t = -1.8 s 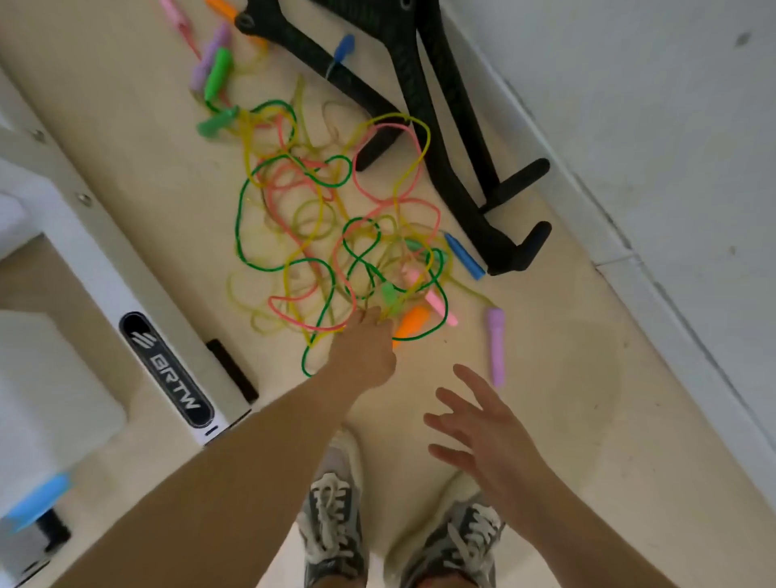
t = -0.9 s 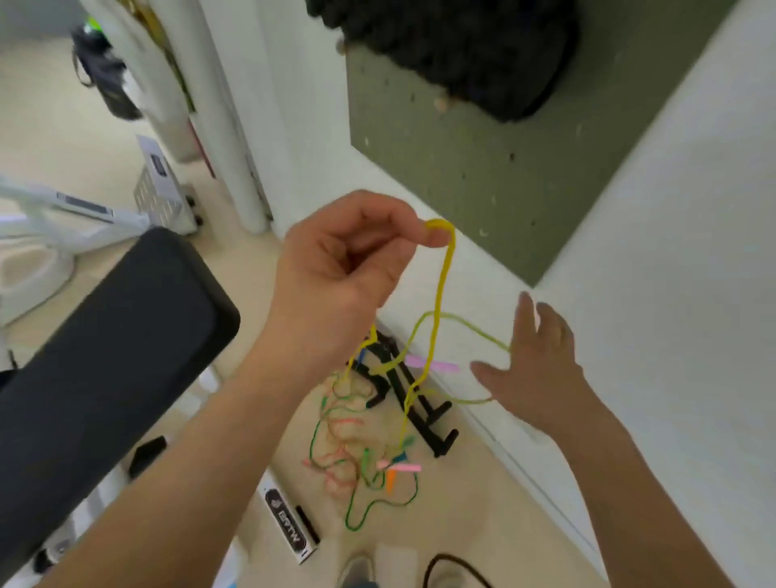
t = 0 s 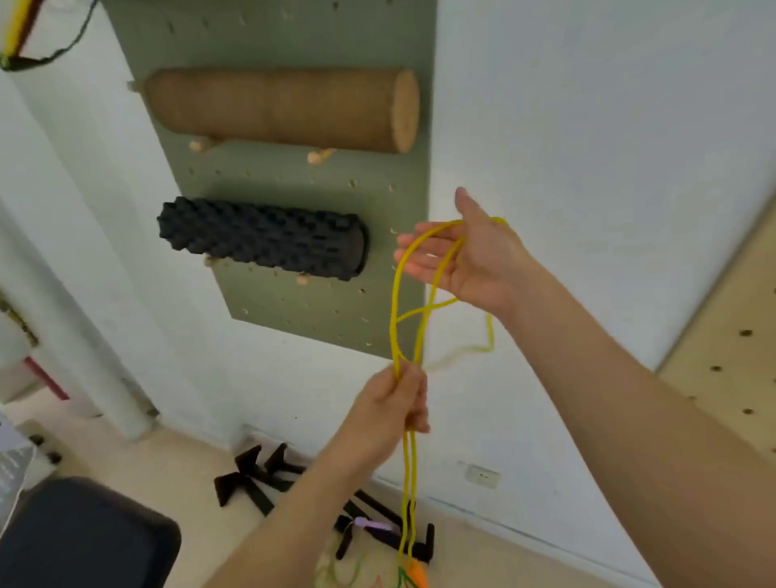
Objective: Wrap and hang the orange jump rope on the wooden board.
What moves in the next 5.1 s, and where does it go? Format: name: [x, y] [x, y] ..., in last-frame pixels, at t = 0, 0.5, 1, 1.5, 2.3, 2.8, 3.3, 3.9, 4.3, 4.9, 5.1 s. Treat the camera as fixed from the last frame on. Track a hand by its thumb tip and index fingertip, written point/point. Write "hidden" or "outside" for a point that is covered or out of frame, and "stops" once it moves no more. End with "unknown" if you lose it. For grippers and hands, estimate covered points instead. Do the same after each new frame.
orange-handled jump rope with yellow cord: [412, 333] [445, 343] [431, 347] [419, 305] [446, 326] [490, 349] [378, 401] [445, 431] [513, 469] outside outside
left hand: [413, 368]/[421, 393] [464, 186]/[467, 196] [438, 384]/[437, 381] [394, 335]/[386, 297] [445, 354]/[450, 341] [355, 388]/[359, 396] [358, 295]/[375, 314] [464, 385]/[466, 359] [515, 369]/[530, 397] outside outside
right hand: [456, 192]/[416, 238] [439, 365]/[432, 385] [493, 238]/[481, 246] [505, 251]/[501, 255] [466, 209]/[453, 214] [491, 243]/[470, 255] [433, 332]/[415, 348] [468, 309]/[462, 330] [513, 419]/[480, 432] outside outside

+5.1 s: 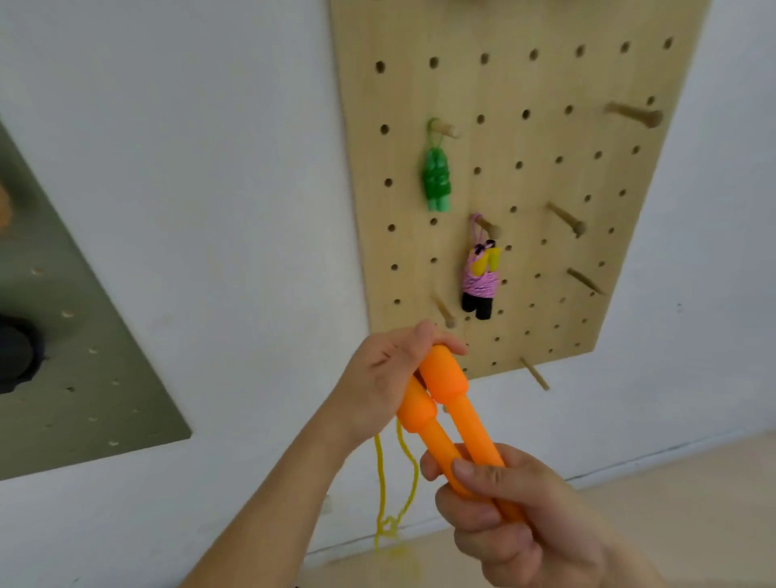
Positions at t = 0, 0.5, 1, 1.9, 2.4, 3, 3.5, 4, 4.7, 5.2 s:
orange-handled jump rope with yellow cord: [446, 412] [677, 364] [625, 355] [652, 437] [631, 374] [622, 384] [609, 397] [600, 401] [609, 487] [590, 409]
left hand: [430, 321]/[466, 351] [626, 357]/[646, 373] [626, 408]/[645, 402] [691, 383]/[661, 394] [622, 392]/[618, 411] [653, 402]/[582, 389] [619, 401]/[582, 410] [529, 458]/[558, 443] [623, 436]/[622, 437] [579, 404]/[582, 405]
right hand: [447, 471]/[427, 483] [671, 398]/[663, 404] [675, 401]/[671, 389] [741, 427]/[659, 375] [642, 415]/[646, 408] [609, 411]/[605, 420] [609, 434]/[617, 437] [614, 431]/[627, 431] [651, 494]/[657, 489] [635, 433]/[648, 432]

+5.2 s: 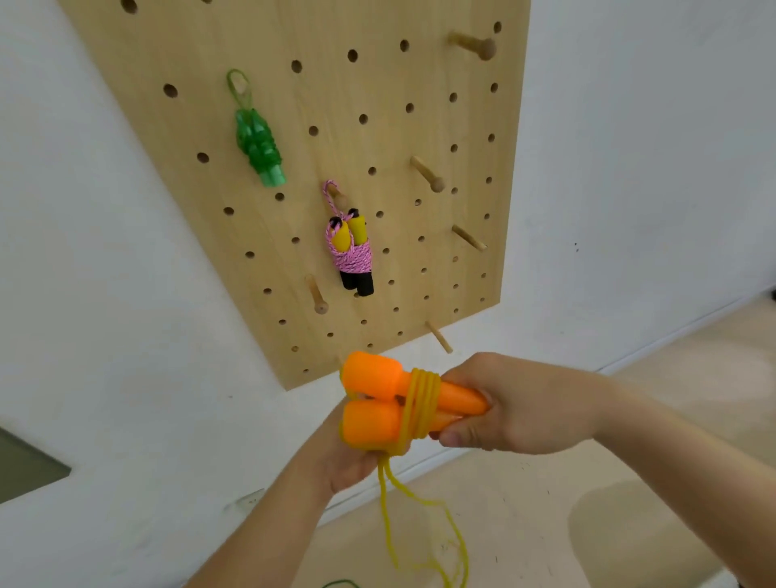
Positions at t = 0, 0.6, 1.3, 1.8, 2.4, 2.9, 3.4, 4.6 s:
orange-handled jump rope with yellow cord: [406, 404] [418, 340] [409, 442] [391, 401] [382, 351] [385, 356] [425, 366] [372, 335]
left hand: [405, 396]/[409, 396] [414, 404]/[401, 391] [423, 405]/[418, 400] [412, 341]/[410, 359] [396, 366]/[407, 383] [397, 393]/[424, 396] [395, 422]/[420, 390] [400, 361]/[407, 362]
right hand: [435, 430]/[456, 423] [431, 374]/[445, 381] [435, 455]/[459, 446] [406, 339]/[439, 387] [421, 307]/[430, 353] [405, 311]/[426, 324] [442, 332]/[461, 343] [417, 300]/[435, 322]

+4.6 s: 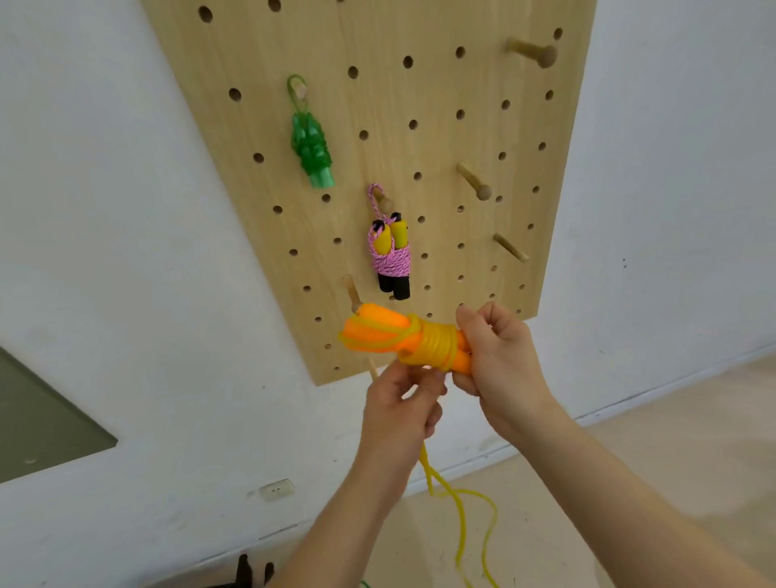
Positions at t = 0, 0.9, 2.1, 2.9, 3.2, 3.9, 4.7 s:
orange-handled jump rope with yellow cord: [412, 341] [438, 406] [436, 360] [468, 390] [438, 413] [400, 379] [433, 385]
left hand: [438, 369]/[446, 371] [458, 384]/[435, 380] [491, 418]/[484, 388] [474, 405]/[453, 411] [457, 381]/[447, 371] [434, 367]/[435, 362] [438, 420]/[408, 409]
right hand: [459, 309]/[478, 333] [440, 341]/[470, 357] [487, 299]/[492, 331] [456, 370]/[453, 370] [458, 372]/[450, 368] [448, 345]/[429, 345] [444, 358]/[436, 347]

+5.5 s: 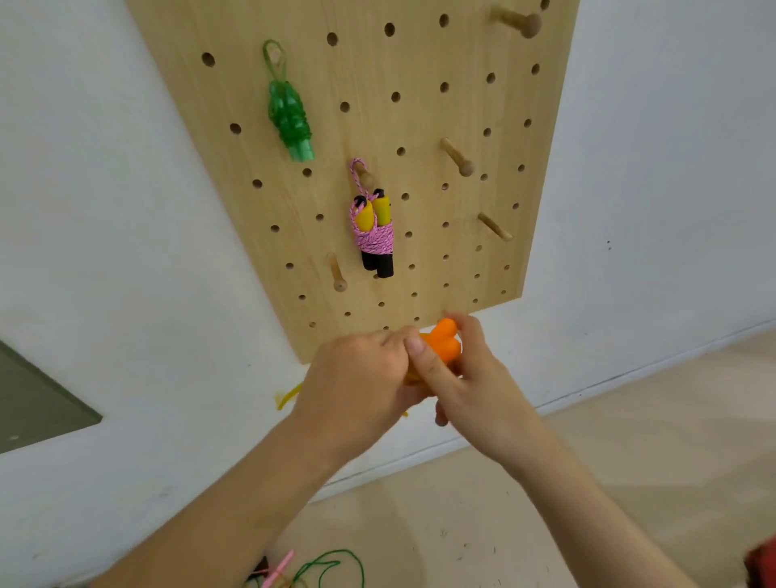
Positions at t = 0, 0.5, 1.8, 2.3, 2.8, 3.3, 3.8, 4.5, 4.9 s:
orange-handled jump rope with yellow cord: [434, 353] [408, 393] [470, 397] [458, 366] [472, 379] [481, 372] [488, 378] [489, 329] [476, 391]
left hand: [443, 370]/[410, 357] [418, 391]/[431, 342] [459, 378]/[455, 367] [497, 427]/[452, 444] [449, 343]/[438, 362] [446, 339]/[438, 349] [476, 345]/[471, 379] [475, 376]/[451, 380] [476, 391]/[461, 381]
right hand: [413, 345]/[425, 327] [426, 342]/[437, 356] [450, 291]/[422, 327] [433, 315]/[426, 345] [463, 275]/[436, 309] [477, 267]/[444, 298] [489, 255]/[436, 279] [460, 299]/[480, 303] [463, 336]/[456, 332]

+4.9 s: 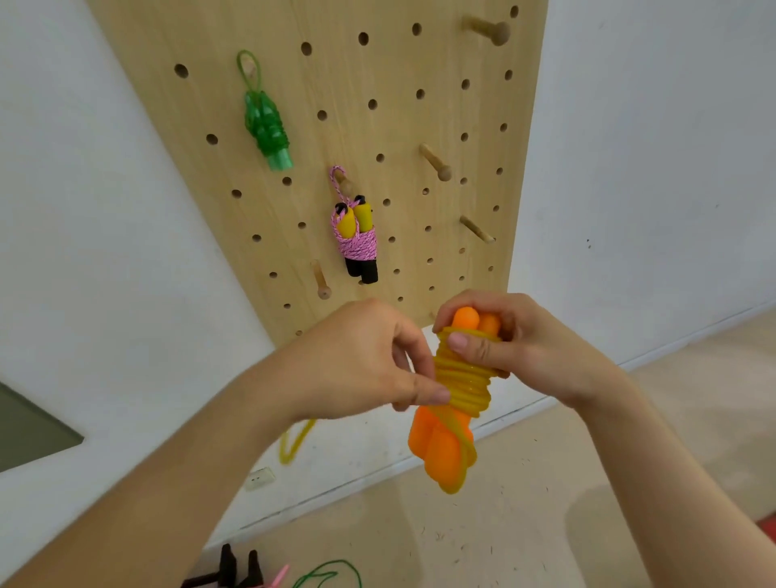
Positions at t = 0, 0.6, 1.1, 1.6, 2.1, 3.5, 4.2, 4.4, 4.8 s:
orange-handled jump rope with yellow cord: [456, 394] [456, 386] [439, 334] [439, 377] [405, 360] [403, 403] [432, 389] [430, 391] [430, 398]
left hand: [456, 394]/[442, 385] [446, 365]/[445, 383] [449, 398]/[404, 399] [432, 384]/[416, 345] [414, 380]/[395, 373] [376, 377]/[387, 348] [380, 356]/[401, 338] [387, 378]/[389, 348] [387, 364]/[390, 355]
right hand: [442, 340]/[436, 336] [462, 305]/[431, 312] [402, 322]/[422, 302] [443, 337]/[436, 323] [431, 327]/[448, 264] [372, 431]/[404, 417] [412, 375]/[426, 398] [406, 375]/[422, 396] [403, 381]/[415, 405]

